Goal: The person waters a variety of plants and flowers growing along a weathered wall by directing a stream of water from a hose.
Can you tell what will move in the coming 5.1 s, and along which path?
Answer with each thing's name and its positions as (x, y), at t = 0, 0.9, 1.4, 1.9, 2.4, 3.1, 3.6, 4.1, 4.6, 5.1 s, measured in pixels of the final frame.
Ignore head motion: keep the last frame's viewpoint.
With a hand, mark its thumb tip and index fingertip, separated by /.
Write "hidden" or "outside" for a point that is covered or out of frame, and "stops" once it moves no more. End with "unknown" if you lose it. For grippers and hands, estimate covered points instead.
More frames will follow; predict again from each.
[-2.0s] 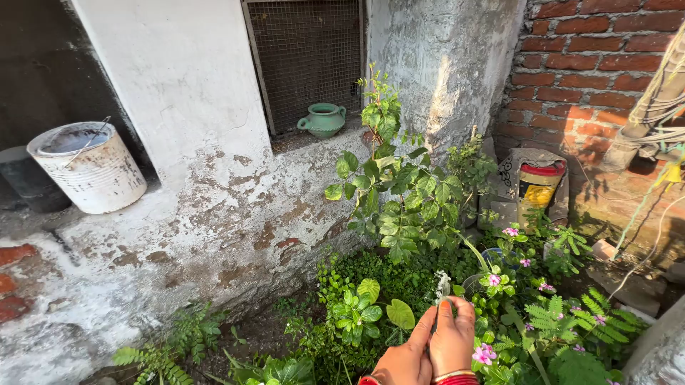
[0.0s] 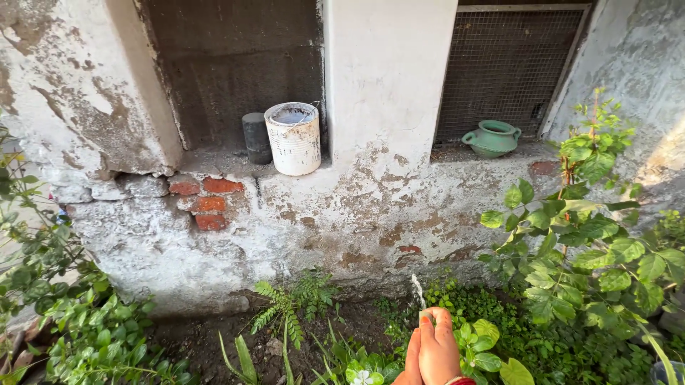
garden hose: (429, 315) (374, 305) (386, 303) (376, 296) (343, 289) (275, 263) (218, 239) (168, 225) (137, 248) (139, 254)
left hand: (421, 338)/(429, 324) (389, 353)/(362, 325) (394, 358)/(368, 319) (382, 343)/(358, 309) (357, 331)/(330, 310) (298, 295)/(260, 284) (244, 260)/(203, 256) (189, 260)/(156, 245) (179, 252)/(127, 263) (182, 259)/(128, 269)
right hand: (426, 317)/(426, 314) (370, 308)/(372, 305) (383, 308)/(386, 307) (373, 297)/(378, 297) (339, 292)/(343, 288) (276, 268)/(280, 264) (224, 242)/(230, 238) (172, 229)/(181, 224) (140, 250)/(147, 249) (141, 258)/(148, 255)

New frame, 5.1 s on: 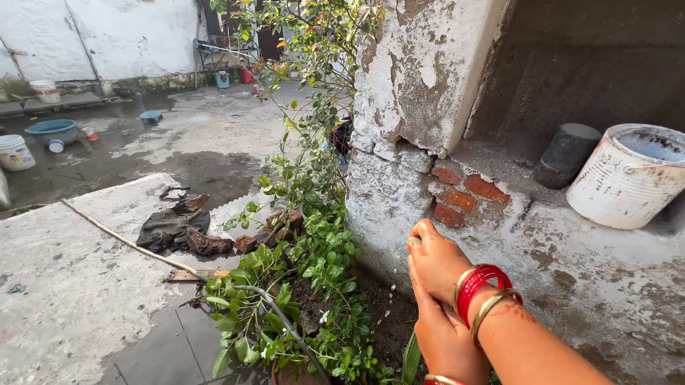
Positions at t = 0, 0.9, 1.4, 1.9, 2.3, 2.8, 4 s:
garden hose: (415, 241) (545, 337) outside outside outside outside outside
left hand: (466, 283)/(404, 253) outside/(521, 351) outside outside outside outside outside
right hand: (411, 242)/(414, 240) (539, 334)/(543, 338) outside outside outside outside outside

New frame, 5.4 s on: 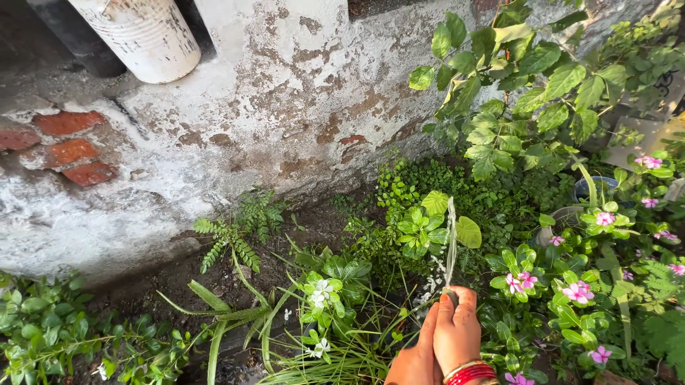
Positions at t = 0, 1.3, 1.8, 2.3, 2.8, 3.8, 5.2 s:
garden hose: (451, 296) (423, 291) (414, 289) (399, 284) (384, 283) (359, 287) (349, 289)
left hand: (439, 360)/(427, 303) (407, 352)/(399, 296) (400, 349)/(391, 293) (384, 345)/(377, 289) (370, 346)/(363, 289) (346, 352)/(336, 295) (341, 359)/(327, 300)
right hand: (446, 296)/(452, 291) (418, 289)/(425, 286) (409, 288)/(416, 285) (395, 283)/(402, 280) (380, 282)/(387, 278) (356, 287)/(361, 282) (346, 290)/(352, 284)

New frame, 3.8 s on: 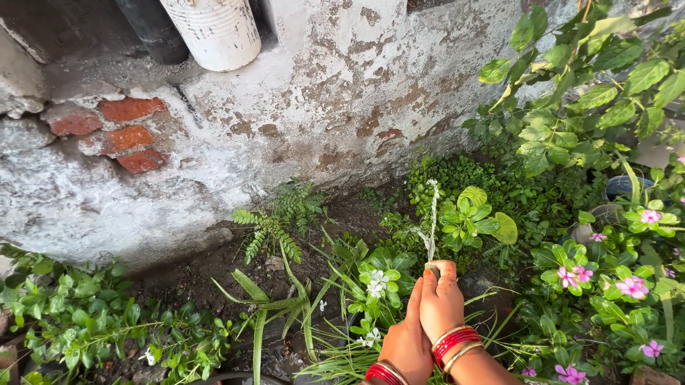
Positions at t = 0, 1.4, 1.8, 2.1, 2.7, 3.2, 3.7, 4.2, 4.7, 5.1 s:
garden hose: (432, 271) (424, 272) (431, 273) (440, 274) (471, 281) (493, 285) (525, 289) (565, 284) (589, 295) (610, 311)
left hand: (426, 333)/(411, 278) (423, 339)/(404, 282) (428, 338)/(410, 283) (438, 339)/(419, 283) (465, 346)/(450, 286) (488, 349)/(472, 290) (517, 353)/(502, 291) (558, 347)/(543, 286) (571, 359)/(574, 299) (587, 377)/(583, 310)
right hand: (428, 271)/(432, 267) (420, 273)/(423, 268) (427, 273)/(430, 269) (436, 275)/(438, 272) (465, 280)/(468, 278) (487, 285)/(489, 282) (517, 287)/(518, 283) (555, 279)/(555, 277) (582, 294)/(579, 289) (596, 303)/(591, 304)

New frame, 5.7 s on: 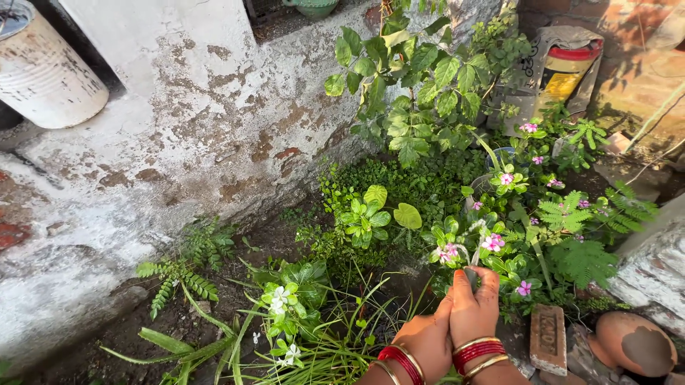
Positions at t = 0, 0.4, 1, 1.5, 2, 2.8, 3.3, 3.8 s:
garden hose: (471, 278) (465, 272) (434, 255) (407, 253) (369, 249) (330, 248) (307, 251) (292, 259)
left hand: (450, 334)/(447, 290) (447, 330)/(444, 277) (426, 309)/(420, 261) (406, 308)/(393, 256) (377, 303)/(355, 257) (339, 294)/(320, 257) (329, 294)/(303, 265) (319, 295)/(291, 273)
right hand: (458, 275)/(466, 272) (453, 269)/(461, 268) (414, 258)/(431, 247) (390, 258)/(407, 246) (355, 256)/(370, 242) (314, 254)/(332, 239) (286, 262)/(301, 247) (271, 273)/(284, 256)

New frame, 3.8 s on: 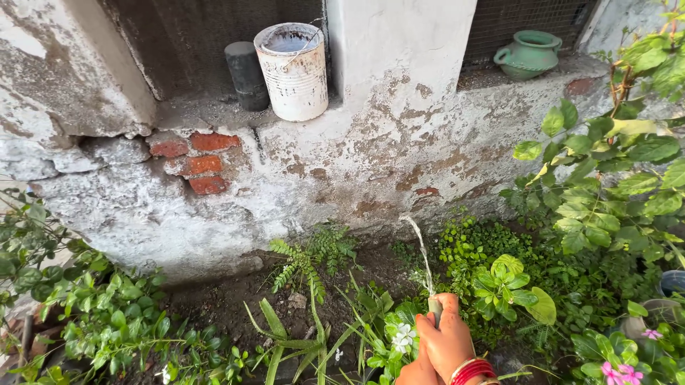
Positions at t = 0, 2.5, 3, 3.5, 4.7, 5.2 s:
garden hose: (435, 308) (397, 292) (421, 290) (459, 302) (531, 336) (562, 353)
right hand: (419, 315)/(434, 304) (389, 305)/(395, 287) (413, 303)/(419, 285) (451, 314)/(459, 297) (519, 344)/(533, 330) (546, 357)/(562, 346)

